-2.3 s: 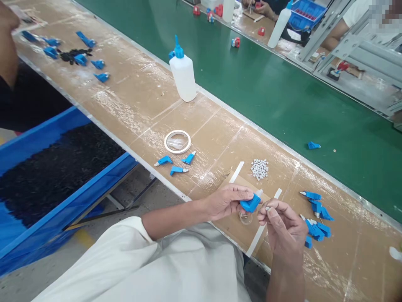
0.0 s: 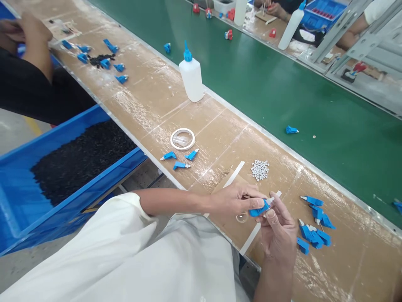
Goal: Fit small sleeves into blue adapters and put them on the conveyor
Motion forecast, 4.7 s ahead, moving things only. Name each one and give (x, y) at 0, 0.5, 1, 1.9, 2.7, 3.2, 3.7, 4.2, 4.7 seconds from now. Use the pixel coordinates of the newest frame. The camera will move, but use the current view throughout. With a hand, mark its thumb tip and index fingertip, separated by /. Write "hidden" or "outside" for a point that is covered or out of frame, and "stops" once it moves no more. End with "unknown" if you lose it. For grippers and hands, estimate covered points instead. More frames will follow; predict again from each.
blue adapter: (259, 208) (260, 120) (204, 72) stops
blue adapter: (291, 130) (291, 130) (305, 133) (260, 207) (234, 193) (228, 190) (235, 205) (237, 210) (235, 209)
thin wooden stick: hidden (242, 217) (242, 217) hidden (243, 213) (244, 214) (260, 219) (260, 217) (258, 216)
left hand: (272, 207)/(263, 221) (269, 106)/(263, 110) (292, 136)/(288, 140) (266, 215)/(259, 207) (243, 189)/(241, 190) (240, 187)/(238, 188) (248, 201)/(244, 204) (251, 208)/(244, 211) (249, 208)/(244, 211)

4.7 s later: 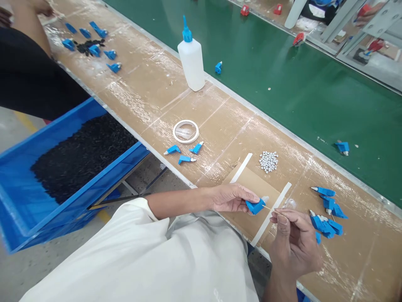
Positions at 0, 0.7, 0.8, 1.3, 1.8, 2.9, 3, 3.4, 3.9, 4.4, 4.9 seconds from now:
blue adapter: (256, 206) (249, 197) (247, 196) (230, 183) (225, 185) (225, 185) (224, 185) (227, 188) (232, 195) (239, 200) (246, 198)
blue adapter: (342, 148) (342, 148) (342, 148) (342, 148) (319, 162) hidden hidden (309, 196) stops
thin wooden stick: (273, 210) (260, 211) (255, 209) (253, 209) (253, 209) (253, 209) (253, 209) (253, 209) (253, 209) (253, 209) hidden
small grey sleeve: hidden hidden hidden hidden hidden hidden hidden hidden (298, 187) (291, 196) (266, 207)
left hand: (264, 201)/(257, 205) (252, 193)/(254, 199) (250, 190)/(252, 196) (232, 175)/(234, 186) (229, 174)/(229, 187) (226, 176)/(229, 186) (226, 176)/(229, 185) (229, 180)/(232, 189) (235, 187)/(233, 197) (242, 191)/(243, 200) (251, 191)/(248, 198)
right hand: (280, 216)/(279, 217) (267, 215)/(264, 212) (259, 214)/(255, 209) (320, 148)/(327, 145) (314, 171)/(312, 172) (281, 158)/(277, 162) (281, 159)/(280, 162) (292, 161)/(296, 161) (301, 190)/(300, 184) (291, 197)/(287, 195) (266, 207)/(268, 204)

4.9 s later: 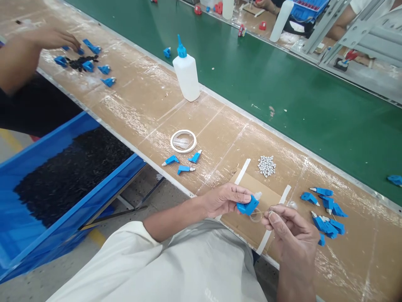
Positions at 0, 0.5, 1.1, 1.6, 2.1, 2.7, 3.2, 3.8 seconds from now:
blue adapter: (248, 205) (252, 206) (252, 206) (254, 208) (257, 218) (259, 222) stops
small grey sleeve: (269, 213) (260, 209) hidden hidden (263, 219) (262, 224) (258, 223) hidden
left hand: (253, 197)/(251, 205) (256, 201)/(259, 203) (257, 201)/(262, 203) (258, 205)/(265, 206) (260, 213)/(267, 216) (261, 220)/(266, 221) (258, 219)/(261, 225) (258, 221)/(262, 226)
right hand: (269, 212)/(271, 209) (261, 211)/(261, 211) (257, 210)/(259, 208) (258, 212)/(257, 215) (262, 218)/(268, 215) (261, 224)/(259, 218) (256, 222)/(256, 216) (258, 222)/(258, 214)

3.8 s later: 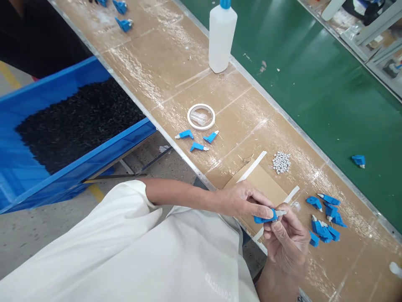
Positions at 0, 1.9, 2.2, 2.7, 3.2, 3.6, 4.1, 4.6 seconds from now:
blue adapter: (267, 216) (266, 84) stops
blue adapter: (359, 160) (374, 150) (344, 182) (299, 201) (291, 195) (290, 206) (298, 222) (296, 220)
thin wooden stick: hidden (258, 208) (258, 208) (261, 206) (264, 207) (271, 211) (288, 221) (288, 219)
left hand: (281, 220)/(278, 224) (340, 146)/(341, 145) (308, 167)/(302, 163) (277, 190)/(269, 184) (272, 183)/(265, 183) (272, 192)/(267, 195) (276, 206)/(268, 210) (277, 207)/(268, 210)

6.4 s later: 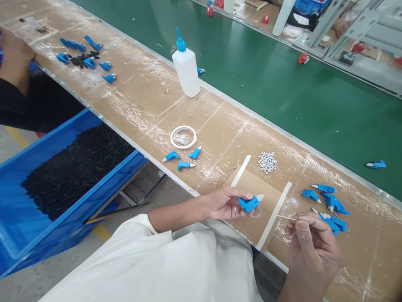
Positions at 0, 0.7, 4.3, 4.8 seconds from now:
blue adapter: (249, 204) (244, 197) (162, 152) (162, 152)
blue adapter: (378, 164) (378, 164) (323, 128) (310, 170)
thin wooden stick: (288, 218) (267, 214) (255, 208) (255, 208)
left hand: (253, 199)/(254, 203) (249, 192)/(250, 197) (318, 135)/(324, 127) (313, 174)/(322, 169)
right hand: (299, 220)/(297, 221) (275, 219)/(275, 219) unknown

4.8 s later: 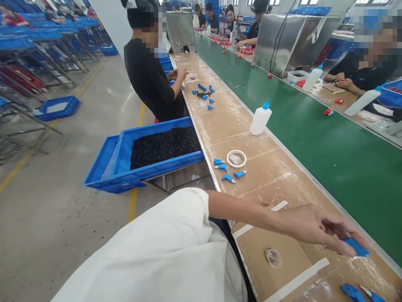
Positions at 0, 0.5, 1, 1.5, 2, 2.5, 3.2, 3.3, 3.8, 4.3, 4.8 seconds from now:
blue adapter: (356, 247) (264, 254) (272, 297) outside (262, 233) (261, 230) (260, 227) (260, 229) (260, 228) (265, 238) (267, 252)
thin wooden stick: (273, 258) (273, 258) (273, 258) (273, 258) (278, 267) (274, 261) (278, 261) (276, 262) (277, 263) (294, 274) (286, 265)
left hand: (359, 255)/(371, 254) (265, 264)/(280, 255) outside/(273, 284) outside (264, 232)/(268, 234) (265, 230)/(268, 230) (263, 228)/(266, 226) (263, 228)/(265, 226) (264, 228)/(265, 229) (269, 235)/(270, 240) (275, 248)/(268, 256)

